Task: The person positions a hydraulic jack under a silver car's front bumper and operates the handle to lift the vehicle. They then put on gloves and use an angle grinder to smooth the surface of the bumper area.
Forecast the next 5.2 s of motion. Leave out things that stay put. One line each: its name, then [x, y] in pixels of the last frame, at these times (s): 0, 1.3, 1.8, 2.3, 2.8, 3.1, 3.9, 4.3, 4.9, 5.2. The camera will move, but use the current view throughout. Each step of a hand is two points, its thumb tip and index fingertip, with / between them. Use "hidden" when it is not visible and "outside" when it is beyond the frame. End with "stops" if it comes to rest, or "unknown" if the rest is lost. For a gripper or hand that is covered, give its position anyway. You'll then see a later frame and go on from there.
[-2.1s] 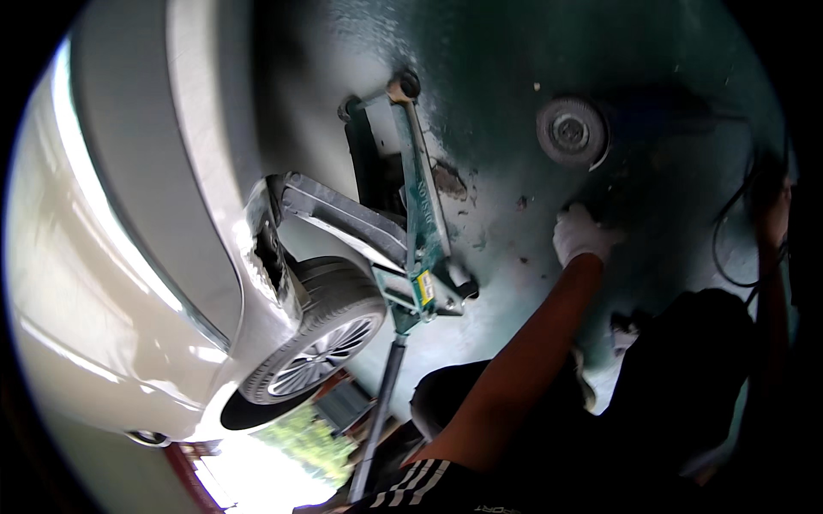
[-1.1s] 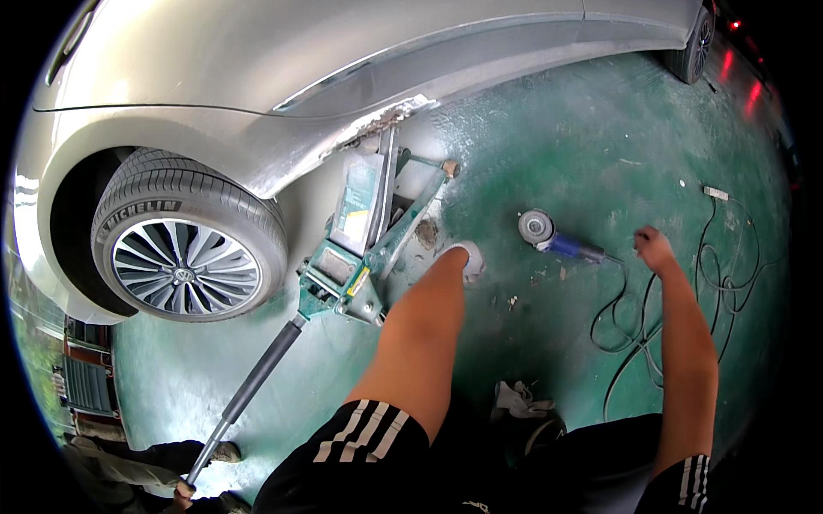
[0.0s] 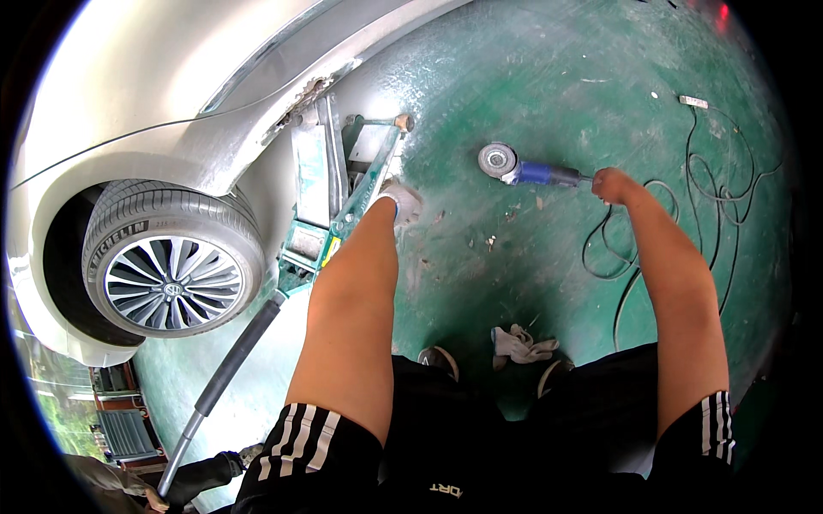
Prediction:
left hand: [406, 187]/[411, 199] [424, 206]/[420, 207] [426, 204]/[420, 204] [422, 205]/[417, 205] [423, 203]/[419, 204] [422, 201]/[418, 201] [421, 202]/[416, 202] [421, 203]/[416, 205] [424, 206]/[417, 206] [419, 197]/[413, 205]

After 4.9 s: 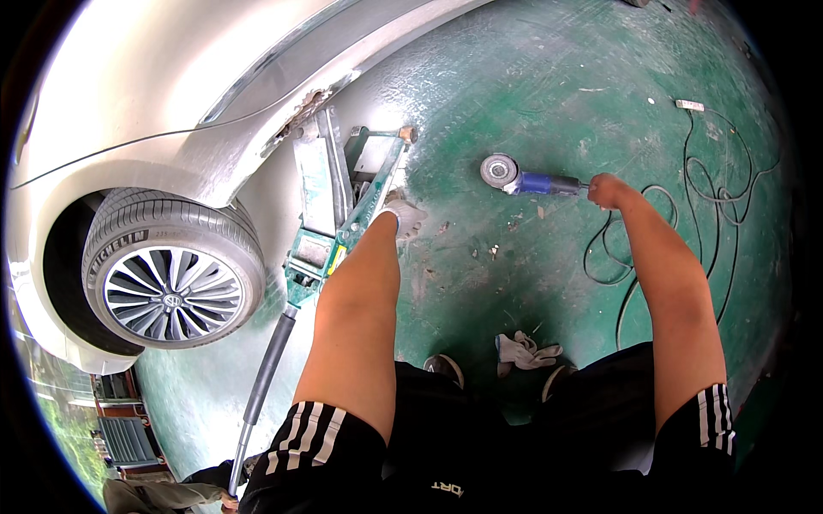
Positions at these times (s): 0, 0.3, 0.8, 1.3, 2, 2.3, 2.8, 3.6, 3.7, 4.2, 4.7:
white work glove with blue cuff: [525, 351] [525, 351] [525, 351] [518, 353] [452, 223] [485, 205] [505, 210] [504, 205] [505, 202] [456, 188] [583, 18]
left hand: [426, 218]/[420, 218] [422, 209]/[416, 217] [432, 206]/[429, 213] [433, 207]/[435, 196] [441, 210]/[441, 214] [449, 187]/[456, 190] [487, 177]/[488, 176] [486, 179]/[487, 175] [484, 179]/[485, 175] [468, 167]/[465, 170] [452, 155]/[460, 167]
right hand: [592, 195]/[593, 198] [591, 194]/[593, 196] [599, 207]/[601, 204] [506, 345]/[503, 333] [492, 220]/[486, 214] [499, 177]/[493, 172] [498, 175]/[497, 167] [505, 190]/[506, 181] [510, 187]/[510, 177] [504, 181]/[508, 167] [604, 19]/[613, 1]

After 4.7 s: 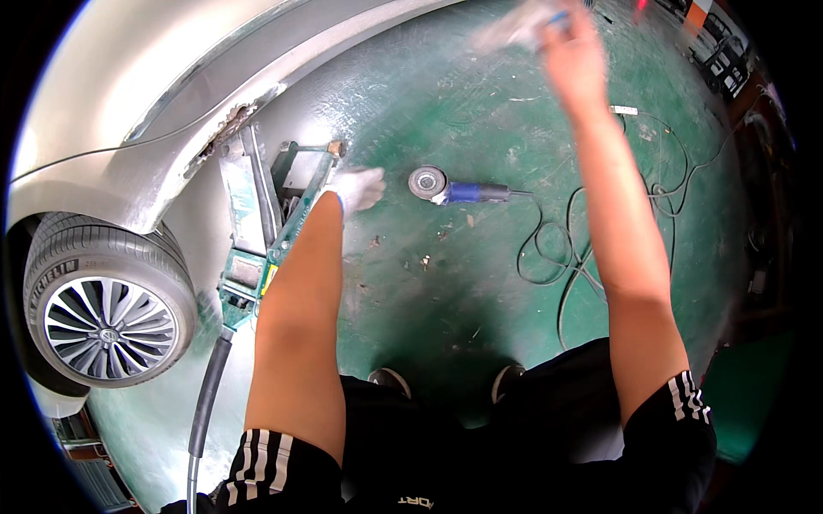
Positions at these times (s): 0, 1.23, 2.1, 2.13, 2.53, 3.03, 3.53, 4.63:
white work glove with blue cuff: [518, 26] [525, 211] [493, 124] [477, 75] [534, 265] [591, 33] [473, 196] [439, 212]
left hand: [374, 169]/[382, 181] [386, 205]/[377, 216] [362, 205]/[358, 216] [361, 206]/[357, 217] [367, 197]/[363, 210] [373, 210]/[368, 221] [378, 197]/[374, 206] [439, 177]/[432, 188]
right hand: [541, 26]/[553, 9] [545, 194]/[548, 193] [524, 96]/[524, 91] [534, 65]/[533, 59] [512, 176]/[527, 177] [563, 43]/[564, 35] [483, 167]/[481, 171] [442, 182]/[432, 162]

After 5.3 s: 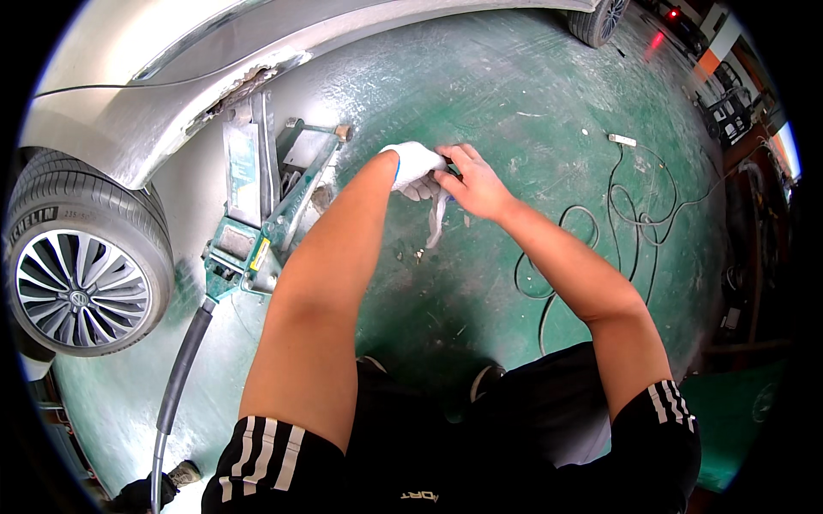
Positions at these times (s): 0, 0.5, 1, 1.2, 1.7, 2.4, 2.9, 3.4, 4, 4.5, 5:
white work glove with blue cuff: [440, 209] [436, 201] [454, 138] [467, 139] [484, 143] [508, 141] [505, 146] [510, 156] [506, 154] [499, 153] [481, 159]
left hand: [446, 166]/[441, 180] [445, 162]/[438, 172] [467, 172]/[463, 176] [482, 178]/[474, 183] [502, 174]/[492, 179] [520, 194]/[511, 193] [518, 202]/[506, 202] [512, 209]/[500, 211] [519, 212]/[508, 215] [513, 218]/[499, 218] [497, 220]/[486, 219]
right hand: [439, 176]/[439, 149] [447, 201]/[445, 174] [473, 174]/[457, 155] [487, 153]/[467, 142] [488, 152]/[478, 147] [496, 134]/[484, 126] [487, 142]/[479, 139] [483, 138]/[481, 142] [481, 134]/[480, 131] [474, 138]/[474, 117] [455, 154]/[451, 129]

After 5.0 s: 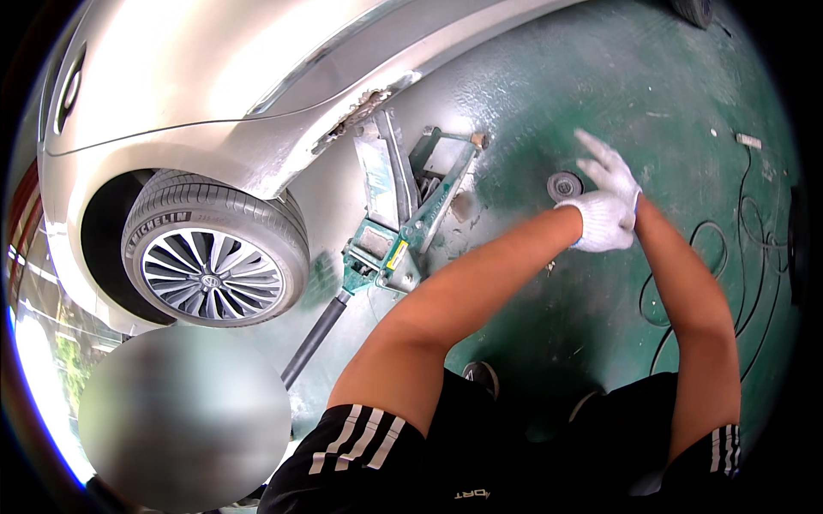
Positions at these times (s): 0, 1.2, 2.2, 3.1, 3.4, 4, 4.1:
white work glove with blue cuff: [610, 171] [644, 223] [651, 218] [646, 226] [650, 230] [643, 226] [643, 227]
left hand: [623, 240]/[614, 237] [457, 214]/[446, 222] [471, 204]/[467, 225] [475, 215]/[473, 222] stops
right hand: [585, 165]/[580, 137] [631, 227]/[634, 231] [625, 220]/[635, 221] [633, 230]/[637, 233] stops

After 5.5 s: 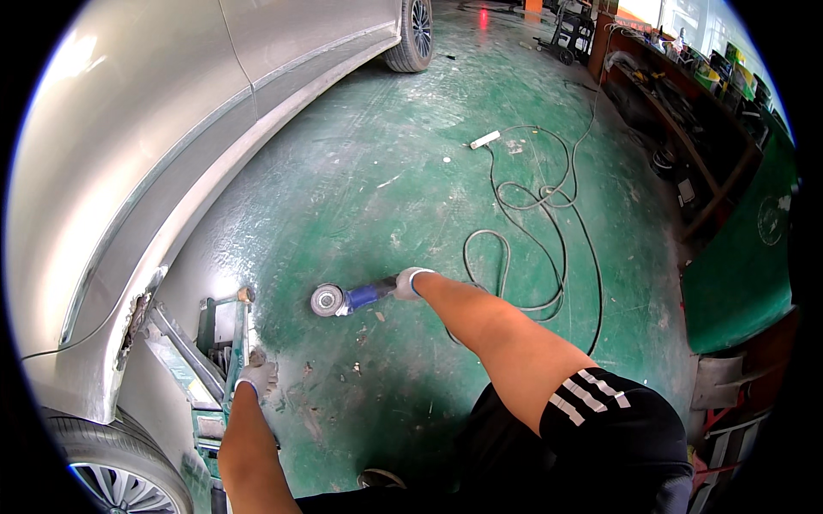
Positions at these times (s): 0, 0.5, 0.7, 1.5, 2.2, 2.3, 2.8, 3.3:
white work glove with blue cuff: [409, 283] [411, 283] [408, 282] [393, 290] [414, 277] stops
blue angle grinder: [358, 296] [358, 296] [355, 295] [341, 307] [362, 294] stops

